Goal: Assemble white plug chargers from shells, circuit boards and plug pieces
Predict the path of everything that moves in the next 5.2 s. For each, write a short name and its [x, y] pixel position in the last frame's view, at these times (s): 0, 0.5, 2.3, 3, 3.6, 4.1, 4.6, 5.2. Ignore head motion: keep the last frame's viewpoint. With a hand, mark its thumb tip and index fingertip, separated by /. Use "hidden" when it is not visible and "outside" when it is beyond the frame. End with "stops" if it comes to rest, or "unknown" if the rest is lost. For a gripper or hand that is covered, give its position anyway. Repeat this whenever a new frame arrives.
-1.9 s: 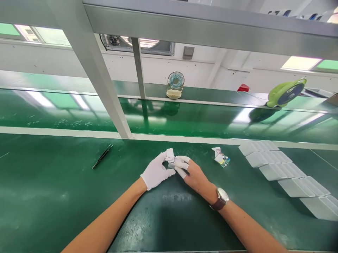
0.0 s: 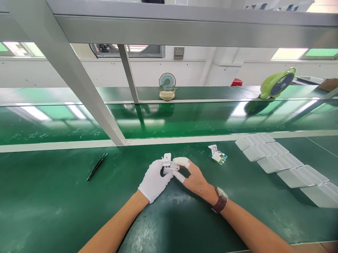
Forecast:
white charger with plug piece: [170, 166] [174, 167] [26, 127] stops
white charger shell: hidden hidden [260, 150] [163, 152] [166, 160] [166, 161] [165, 164] [167, 161]
circuit board with plug piece: [219, 156] [219, 156] [219, 156] [219, 156] [218, 153] [201, 169] [191, 174] [193, 190]
left hand: [170, 172]/[168, 166] [172, 173]/[168, 162] [267, 167]/[268, 163] [168, 163]/[164, 161] [167, 170]/[165, 157] [168, 170]/[164, 155] [170, 175]/[166, 159] unknown
right hand: [176, 172]/[173, 162] [184, 164]/[180, 155] [179, 168]/[182, 166] [182, 169]/[182, 166] [215, 157]/[215, 149] [213, 173]/[213, 158] [195, 187]/[192, 165] [198, 203]/[189, 189]

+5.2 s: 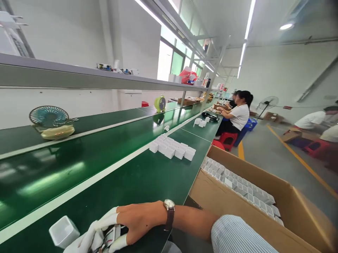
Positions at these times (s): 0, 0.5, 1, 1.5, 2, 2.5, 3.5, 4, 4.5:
white charger shell: [64, 232] [64, 232] [64, 232] [64, 232] [64, 232] [64, 243] [70, 250] outside outside
circuit board with plug piece: [107, 238] [110, 236] [107, 243] [102, 247] [97, 247] [96, 229] [84, 233] [81, 237] [79, 240]
right hand: [119, 246]/[104, 241] outside/[101, 228] [117, 242]/[103, 235] [119, 240]/[110, 222] [113, 247]/[90, 236] [110, 227]/[91, 223] [102, 235]/[83, 221] [103, 236]/[83, 225] [101, 237]/[81, 226]

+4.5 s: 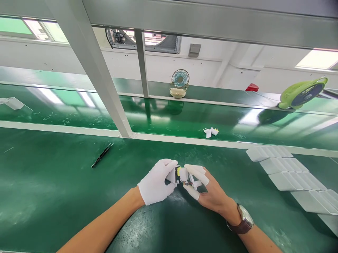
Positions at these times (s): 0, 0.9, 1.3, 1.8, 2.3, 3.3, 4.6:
white charger shell: [172, 175] [172, 174] [173, 175] [175, 172] [177, 173] hidden [179, 170]
circuit board with plug piece: [182, 174] [182, 174] [182, 174] [179, 176] [177, 173] hidden [178, 168]
circuit board with plug piece: [212, 132] [212, 132] [212, 132] [212, 132] [212, 132] [200, 132] [221, 169]
left hand: [170, 182]/[179, 164] [171, 181]/[180, 167] [172, 182]/[181, 166] [175, 178]/[174, 177] [167, 175]/[175, 163] [193, 134]/[191, 127] [170, 169]/[170, 165]
right hand: [190, 185]/[187, 168] [190, 184]/[187, 168] [188, 184]/[185, 169] [184, 190]/[184, 167] [184, 180]/[182, 165] [181, 183]/[181, 167] [183, 180]/[181, 166]

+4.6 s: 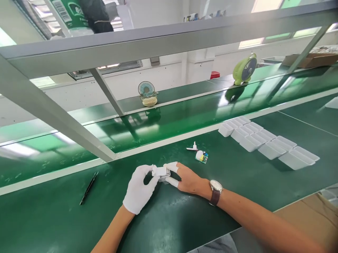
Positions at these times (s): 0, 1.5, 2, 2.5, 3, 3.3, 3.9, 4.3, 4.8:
left hand: [155, 175]/[154, 171] [162, 184]/[164, 180] [161, 183]/[164, 178] [160, 183]/[161, 186] [159, 181]/[161, 186] [160, 182]/[162, 182] [162, 180]/[156, 165] [161, 180]/[157, 166] [161, 180]/[152, 161]
right hand: [169, 180]/[164, 168] [174, 183]/[163, 180] [174, 185]/[173, 190] [174, 185]/[174, 190] [172, 184]/[171, 189] [173, 182]/[174, 189] [166, 180]/[159, 172] [167, 181]/[160, 168] [167, 181]/[156, 177]

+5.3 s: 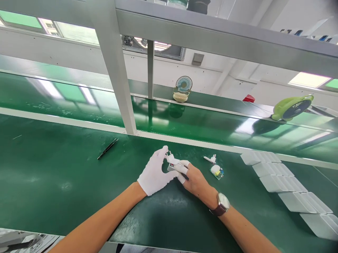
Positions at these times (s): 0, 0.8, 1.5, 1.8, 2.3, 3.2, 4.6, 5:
white charger shell: [174, 167] [187, 168] [184, 166] [182, 165] [181, 164] [189, 169] [220, 134] [220, 134]
circuit board with plug piece: [172, 162] [179, 157] hidden hidden hidden [171, 159] hidden hidden
left hand: [174, 171]/[167, 147] [175, 176]/[168, 148] [179, 181]/[177, 160] [180, 182]/[178, 160] [178, 178]/[179, 161] [173, 174]/[172, 156] [214, 159]/[215, 160] [279, 201]/[287, 195]
right hand: [179, 174]/[171, 166] [182, 169]/[179, 158] [181, 167]/[172, 168] [180, 169]/[171, 168] [181, 167]/[173, 163] [188, 168]/[183, 159] [187, 169]/[187, 167] unknown

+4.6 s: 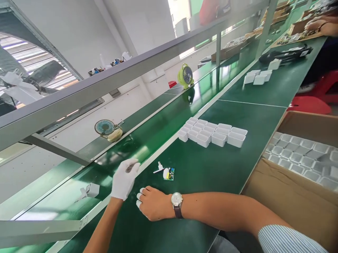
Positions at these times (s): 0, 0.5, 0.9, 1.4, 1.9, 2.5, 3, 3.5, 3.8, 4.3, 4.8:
circuit board with plug piece: [167, 173] [167, 173] [167, 173] [167, 173] [167, 173] [168, 173] [164, 188] [166, 186] [143, 193] [140, 211] [140, 221]
white charger shell: hidden [202, 139] [187, 146] [115, 214] [125, 217] [119, 225] [123, 225] [125, 229] [127, 233] [128, 230] [129, 231]
left hand: [152, 178]/[155, 178] [206, 160]/[207, 149] [187, 157]/[187, 158] [119, 219]/[112, 230] [128, 224]/[122, 242] [120, 229]/[114, 244] [126, 229]/[115, 214] [129, 241]/[123, 213] [132, 244]/[126, 224] [133, 237]/[124, 217] [135, 233]/[124, 214]

